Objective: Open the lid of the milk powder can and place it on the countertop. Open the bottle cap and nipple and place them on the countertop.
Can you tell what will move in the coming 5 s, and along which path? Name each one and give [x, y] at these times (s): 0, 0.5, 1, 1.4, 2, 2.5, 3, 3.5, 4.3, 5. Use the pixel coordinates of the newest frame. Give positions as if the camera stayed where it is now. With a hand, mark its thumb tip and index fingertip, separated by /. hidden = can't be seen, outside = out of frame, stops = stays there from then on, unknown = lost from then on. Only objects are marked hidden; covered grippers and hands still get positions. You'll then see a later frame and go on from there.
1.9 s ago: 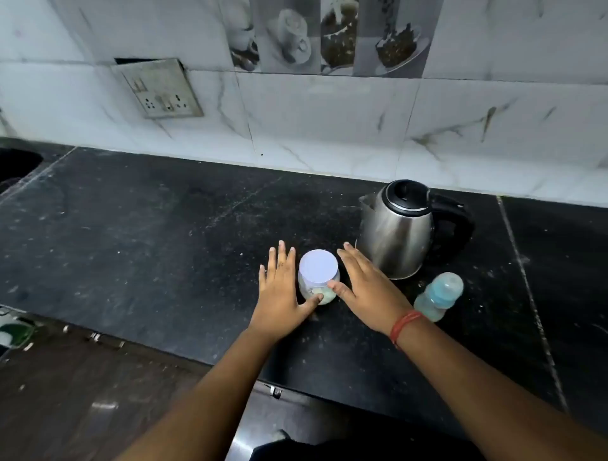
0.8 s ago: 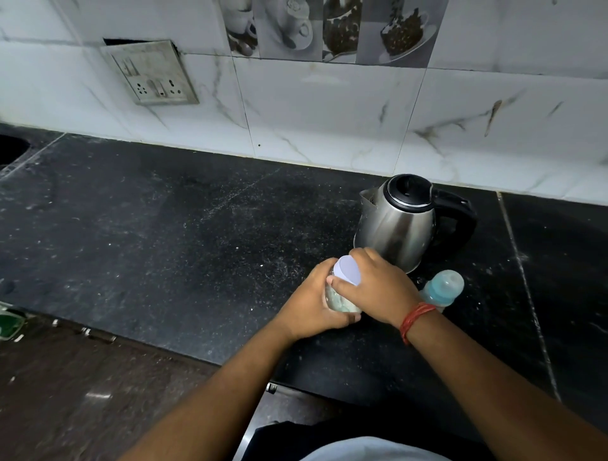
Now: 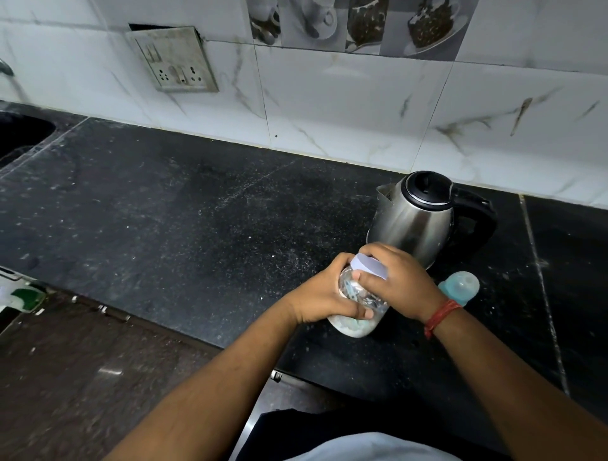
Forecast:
clear milk powder jar: [359, 304] [357, 288] [361, 291] [355, 287] [359, 285] [359, 287] [359, 283] [330, 265] [324, 272] [323, 272]
lavender jar lid: [370, 266] [367, 250] [371, 252] [373, 258] [376, 252] [377, 255] [381, 245] [391, 273] [375, 294] [401, 294]
mint green measuring scoop: hidden hidden hidden [362, 282] [364, 281] [363, 283] [364, 284] [330, 254] [320, 266] [322, 266]
left hand: [369, 315]/[364, 267] [370, 302]/[361, 251] [366, 299]/[366, 257] [360, 299]/[366, 260] [365, 300]/[363, 254] [363, 302]/[363, 254] [360, 303]/[363, 252] [338, 291]/[321, 246] [336, 295]/[302, 247] [426, 282]/[407, 228]
right hand: [354, 271]/[358, 261] [348, 249]/[365, 255] [356, 256]/[353, 241] [379, 274]/[346, 248] [357, 255]/[360, 230] [358, 264]/[362, 235] [370, 256]/[361, 225] [370, 274]/[381, 248] [358, 312]/[384, 283] [446, 281]/[476, 260]

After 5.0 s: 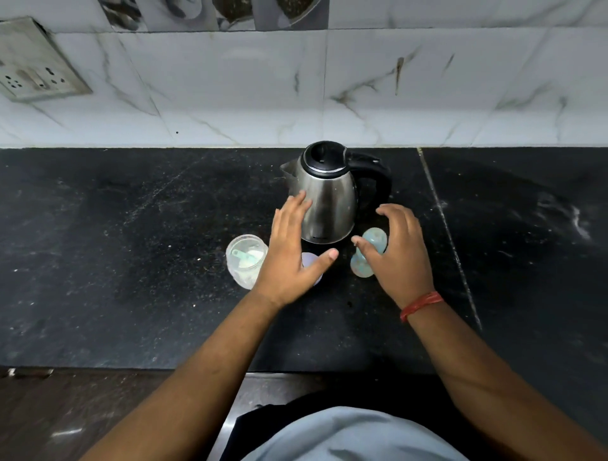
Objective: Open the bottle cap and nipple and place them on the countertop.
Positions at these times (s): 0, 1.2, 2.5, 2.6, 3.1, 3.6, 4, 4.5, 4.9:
clear baby bottle: [364, 262] [338, 264] [320, 267] [320, 268] [322, 271] [331, 267] [347, 260] [348, 261] [337, 258]
clear bottle cap: [375, 239] [364, 237] [403, 262] [401, 264] [404, 266] [409, 271] [409, 271] hidden hidden
bottle nipple with blue ring: [371, 247] [351, 250] [327, 248] [327, 248] [327, 248] [344, 243] [360, 231] [356, 221] [345, 223]
left hand: [335, 246]/[310, 199] [349, 272]/[341, 247] [342, 271]/[333, 243] [341, 272]/[333, 244] [344, 272]/[334, 242] [344, 273]/[341, 247] [360, 272]/[367, 259] [371, 270]/[367, 250] [355, 265]/[357, 236]
right hand: [356, 240]/[377, 215] [341, 231]/[353, 242] [392, 268]/[400, 244] [394, 275]/[402, 244] [390, 259]/[399, 236] [321, 253]/[332, 241] [333, 239]/[332, 230] [343, 236]/[330, 220] [343, 234]/[353, 203]

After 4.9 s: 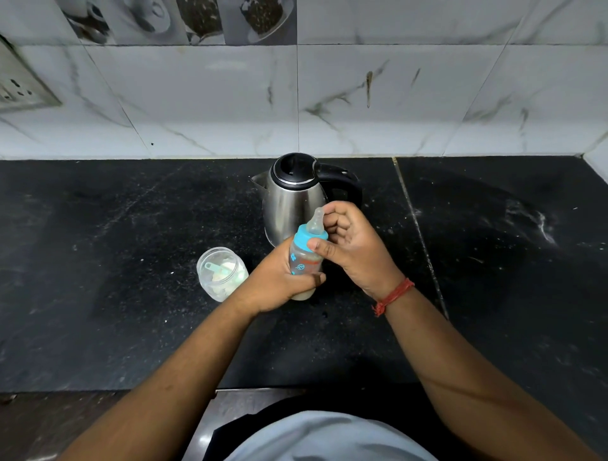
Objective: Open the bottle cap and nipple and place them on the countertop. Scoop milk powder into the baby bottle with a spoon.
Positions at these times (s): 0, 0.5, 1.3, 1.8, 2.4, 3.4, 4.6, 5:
clear baby bottle: [305, 270] [305, 270] [299, 274] [301, 271] [303, 269] [321, 266] [322, 272] [322, 272]
bottle nipple with blue ring: [312, 235] [311, 234] [305, 238] [306, 235] [310, 233] [357, 271] [348, 280] [348, 280]
left hand: [323, 276]/[325, 247] [326, 276]/[324, 248] [320, 280]/[316, 253] [321, 277]/[318, 250] [324, 275]/[322, 248] [332, 280]/[325, 251] [297, 261]/[279, 225] [233, 270]/[204, 233]
right hand: [310, 245]/[320, 214] [303, 241]/[314, 211] [315, 246]/[315, 217] [316, 248]/[313, 208] [314, 244]/[315, 204] [351, 284]/[358, 260] [329, 243]/[329, 222] [256, 265]/[252, 244]

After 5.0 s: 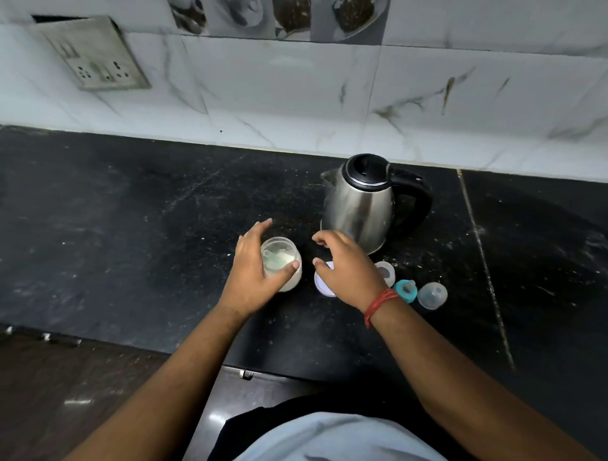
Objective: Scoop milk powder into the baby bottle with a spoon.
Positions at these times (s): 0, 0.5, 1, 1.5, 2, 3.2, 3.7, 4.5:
clear milk powder jar: [281, 263] [278, 263] [291, 261] [311, 256] [306, 263] [310, 254] [307, 250] [306, 251]
mint green measuring scoop: [273, 258] [274, 259] [293, 263] hidden hidden hidden [313, 248] [312, 253]
left hand: [297, 262]/[271, 222] [291, 281]/[274, 243] [302, 283]/[288, 239] [326, 279]/[319, 235] [322, 288]/[314, 243] [319, 275]/[318, 235] [322, 273]/[301, 228] [321, 275]/[300, 229]
right hand: [317, 260]/[314, 239] [298, 268]/[291, 249] [313, 256]/[305, 245] [319, 262]/[314, 253] [318, 280]/[306, 274] [316, 263]/[315, 259] [321, 242]/[326, 240] [327, 263]/[321, 251]

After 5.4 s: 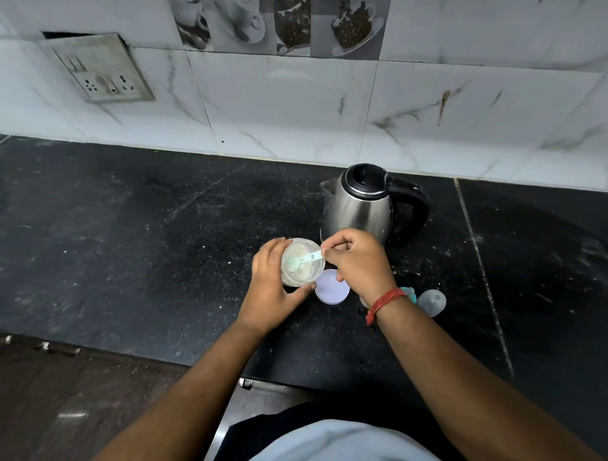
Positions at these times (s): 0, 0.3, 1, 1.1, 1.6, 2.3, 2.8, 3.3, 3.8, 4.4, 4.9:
clear milk powder jar: [300, 263] [286, 267] [272, 269] stops
clear baby bottle: [386, 283] [386, 283] [386, 283] [386, 283] [386, 283] [383, 282] [365, 265] [355, 256] [359, 260] [377, 283] [377, 286]
mint green measuring scoop: [309, 258] [301, 258] [309, 247] [316, 243] [392, 245] [429, 259] [398, 250] [372, 249] [380, 252] [429, 262] [437, 266]
left hand: [314, 285]/[290, 241] [300, 285]/[281, 246] [287, 286]/[249, 242] [285, 278]/[248, 232] [358, 276]/[344, 236] [389, 297]/[386, 269] [375, 279]/[371, 248] [368, 270]/[363, 240] [372, 274]/[367, 243] [382, 296]/[384, 272] [386, 304]/[372, 261]
right hand: [326, 251]/[323, 250] [324, 254]/[320, 252] [332, 251]/[330, 247] [341, 249]/[339, 244] [417, 258]/[416, 249] [454, 271]/[453, 262] [425, 251]/[422, 249] [396, 259]/[382, 260] [416, 257]/[396, 254] [459, 269]/[458, 264] [466, 275]/[465, 268]

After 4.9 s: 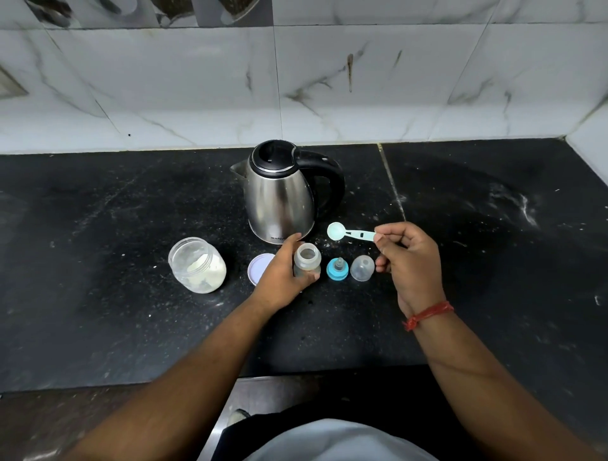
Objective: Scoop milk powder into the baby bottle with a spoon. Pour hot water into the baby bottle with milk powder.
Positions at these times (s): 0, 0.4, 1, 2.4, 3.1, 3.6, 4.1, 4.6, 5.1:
clear baby bottle: [307, 262] [305, 263] [305, 263] [305, 263] [308, 262] [273, 241] [206, 206] [202, 190] [207, 201]
mint green measuring scoop: [351, 233] [305, 219] [197, 242] [201, 268] [201, 268] [201, 268] hidden hidden hidden
steel electric kettle: [279, 192] [279, 192] [279, 192] [279, 192] [280, 193] [280, 196] [284, 190] [284, 184] [292, 203]
left hand: [318, 278]/[301, 238] [279, 261]/[263, 226] [206, 276]/[167, 235] [288, 256]/[274, 223] [315, 274]/[309, 248] [285, 246]/[275, 222] [223, 208]/[209, 181] [226, 194]/[212, 166] [230, 210]/[216, 176]
right hand: [378, 237]/[376, 231] [332, 220]/[329, 216] [216, 231]/[207, 227] [347, 190]/[347, 178] [323, 186]/[326, 176] [321, 201]/[316, 182] [333, 192]/[331, 170] [340, 166]/[342, 147] [350, 168]/[352, 150]

